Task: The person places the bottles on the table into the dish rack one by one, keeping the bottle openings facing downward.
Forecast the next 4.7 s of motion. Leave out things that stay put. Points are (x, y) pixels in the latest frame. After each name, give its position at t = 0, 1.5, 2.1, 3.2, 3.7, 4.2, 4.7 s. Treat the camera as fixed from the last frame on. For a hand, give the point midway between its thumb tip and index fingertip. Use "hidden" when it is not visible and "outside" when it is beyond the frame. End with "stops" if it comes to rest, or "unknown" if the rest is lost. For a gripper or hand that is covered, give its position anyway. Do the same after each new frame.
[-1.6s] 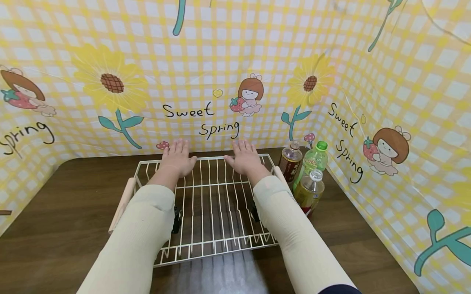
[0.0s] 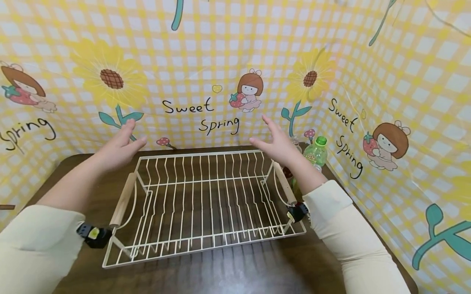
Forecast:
clear bottle with yellow and red label: (308, 185) (308, 185) (307, 187) (307, 182) (302, 170) (294, 157) (278, 144)
left hand: (135, 126) (126, 179) (125, 182) stops
right hand: (248, 126) (303, 167) (302, 178) (304, 174) (298, 162) (290, 147) (271, 134)

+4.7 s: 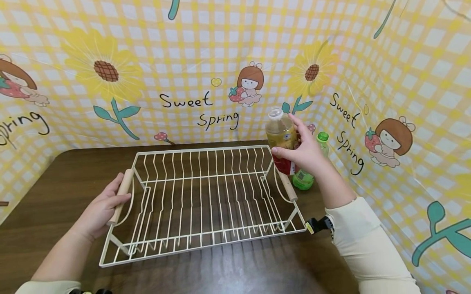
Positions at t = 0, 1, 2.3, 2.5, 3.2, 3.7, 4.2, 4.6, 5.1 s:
clear bottle with yellow and red label: (283, 142) (247, 147) (218, 167) (217, 166) (206, 156) (194, 139) (195, 135) (198, 139) (196, 145)
left hand: (122, 182) (126, 156) (192, 153) (197, 157) (189, 153) (167, 143) (170, 142) (180, 150) (179, 158)
right hand: (272, 130) (233, 136) (203, 165) (201, 165) (201, 150) (210, 138) (213, 135) (210, 131) (201, 133)

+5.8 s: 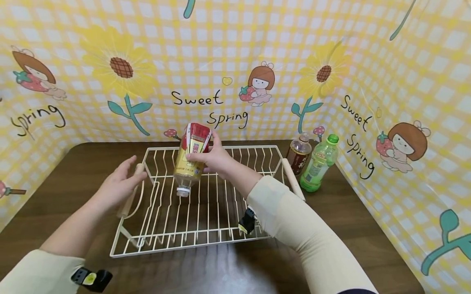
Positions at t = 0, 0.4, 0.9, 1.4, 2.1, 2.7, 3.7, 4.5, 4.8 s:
clear bottle with yellow and red label: (191, 158) (189, 162) (186, 165) stops
left hand: (136, 161) (133, 173) stops
right hand: (193, 141) (189, 145) (185, 149) (181, 153) (181, 153) (180, 154) (200, 136) (278, 126) (296, 132)

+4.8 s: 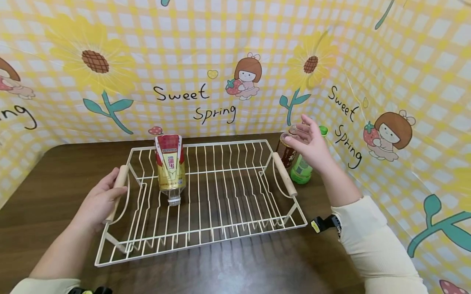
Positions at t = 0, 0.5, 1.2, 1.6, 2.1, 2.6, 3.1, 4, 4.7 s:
green plastic bottle: (305, 163) (305, 163) (310, 156) (311, 156) (312, 155) (311, 147) (303, 141) (270, 131) (238, 158)
left hand: (118, 175) (118, 174) (119, 175) (118, 175) (118, 175) (118, 175) (118, 174) (131, 151) (178, 151)
right hand: (286, 126) (306, 137) (309, 148) (306, 149) (307, 147) (304, 137) (293, 130) (257, 121) (222, 149)

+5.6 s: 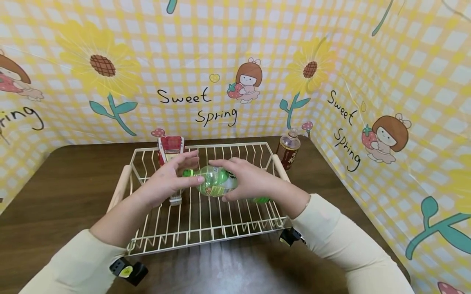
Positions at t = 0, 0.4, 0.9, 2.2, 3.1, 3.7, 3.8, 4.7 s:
green plastic bottle: (224, 184) (223, 185) (225, 185) (214, 152) (210, 146) (209, 148) (210, 149) (217, 142)
left hand: (194, 164) (200, 175) (201, 183) (187, 163) (192, 161) (187, 161) (181, 160) (120, 179)
right hand: (209, 180) (207, 184) (206, 186) (222, 153) (209, 148) (207, 148) (208, 149) (214, 141)

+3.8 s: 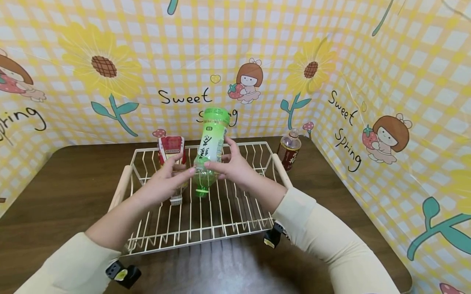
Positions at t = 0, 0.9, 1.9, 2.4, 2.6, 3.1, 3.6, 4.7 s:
green plastic bottle: (210, 149) (217, 142) (214, 158) stops
left hand: (181, 160) (121, 179) stops
right hand: (208, 149) (214, 141) (211, 157) (209, 158) (208, 159) (208, 158) (219, 145) (290, 132)

